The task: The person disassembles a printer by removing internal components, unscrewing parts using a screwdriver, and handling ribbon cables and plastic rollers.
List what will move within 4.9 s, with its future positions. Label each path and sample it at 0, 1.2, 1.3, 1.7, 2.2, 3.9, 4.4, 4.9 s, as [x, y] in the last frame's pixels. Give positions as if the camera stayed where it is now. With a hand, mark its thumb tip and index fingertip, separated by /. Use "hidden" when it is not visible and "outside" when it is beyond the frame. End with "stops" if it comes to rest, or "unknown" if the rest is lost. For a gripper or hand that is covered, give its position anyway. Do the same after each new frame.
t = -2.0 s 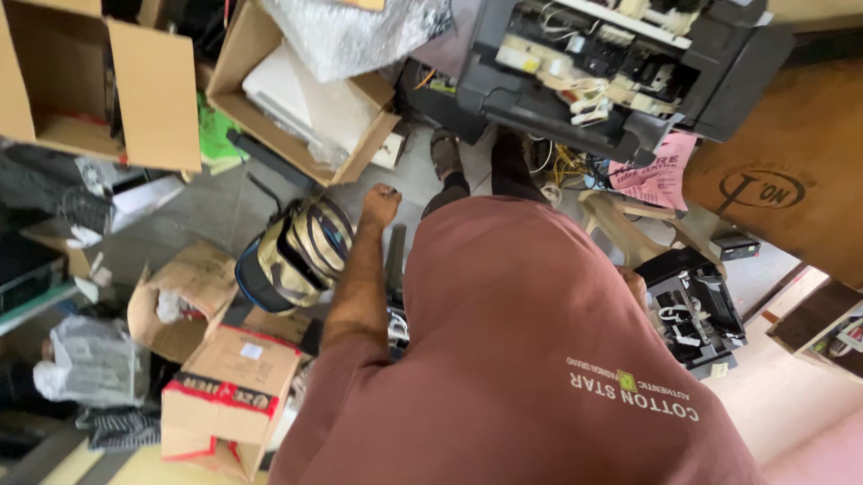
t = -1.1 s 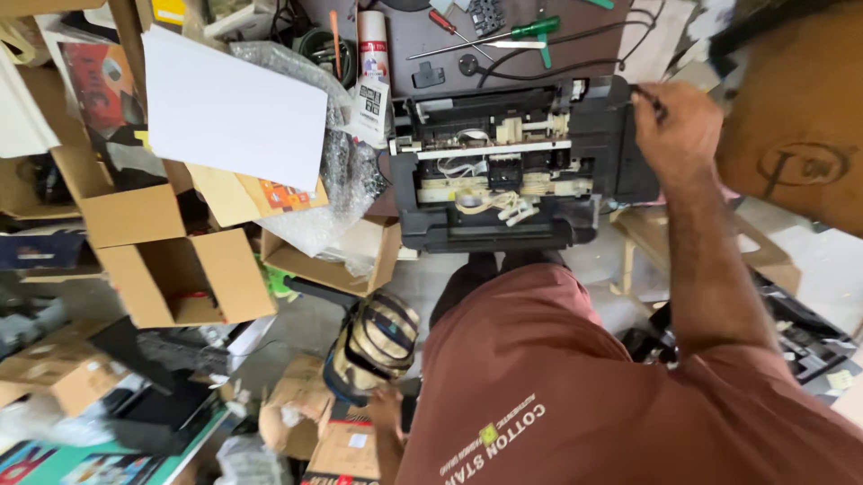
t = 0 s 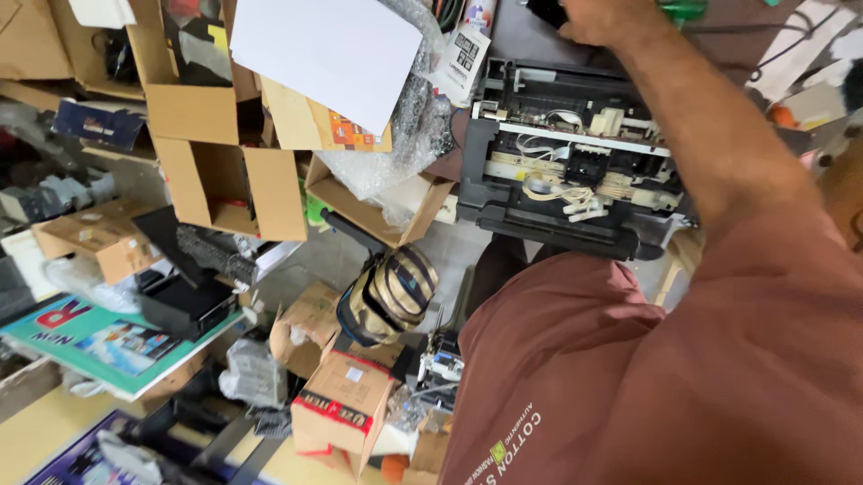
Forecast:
small black plastic cover: [546, 11] [443, 285] [446, 286] [451, 285] [453, 292] hidden [551, 183] [554, 189]
white ribbon cable: [537, 145] hidden hidden hidden hidden hidden hidden [585, 149]
left hand: [437, 351]/[436, 349] [455, 259]/[467, 241] [456, 260]/[466, 244] [465, 266]/[469, 252] [485, 298]/[475, 257] unknown
right hand: [547, 32]/[561, 9] [470, 289]/[471, 263] [474, 287]/[473, 261] [480, 269]/[479, 254] [480, 265]/[486, 253] unknown

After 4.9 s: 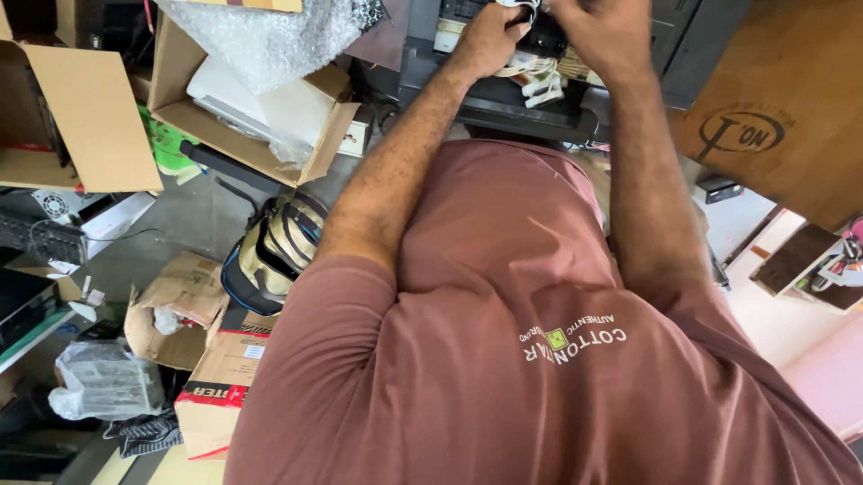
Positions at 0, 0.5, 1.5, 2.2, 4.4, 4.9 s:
white ribbon cable: [523, 5] [525, 8] [529, 13] [503, 11] hidden [499, 17]
left hand: [528, 24]/[528, 10] [532, 43]/[536, 13] [534, 37]/[529, 12] [530, 39]/[522, 21] [545, 22]/[536, 24] [520, 20]/[521, 26]

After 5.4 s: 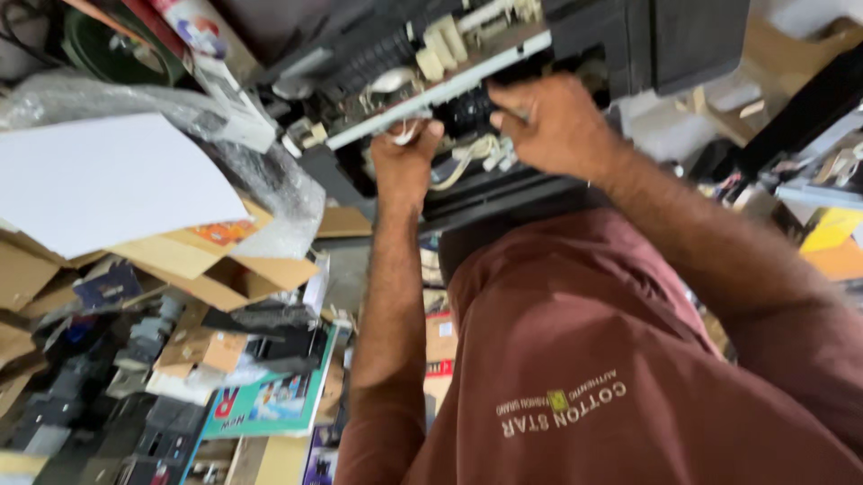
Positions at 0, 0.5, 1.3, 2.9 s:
left hand: [439, 121]/[434, 128] [452, 129]/[441, 116] [458, 122]/[451, 119] [408, 295]/[405, 290]
right hand: [499, 122]/[494, 91] [515, 105]/[500, 85] [510, 99]/[499, 80] unknown

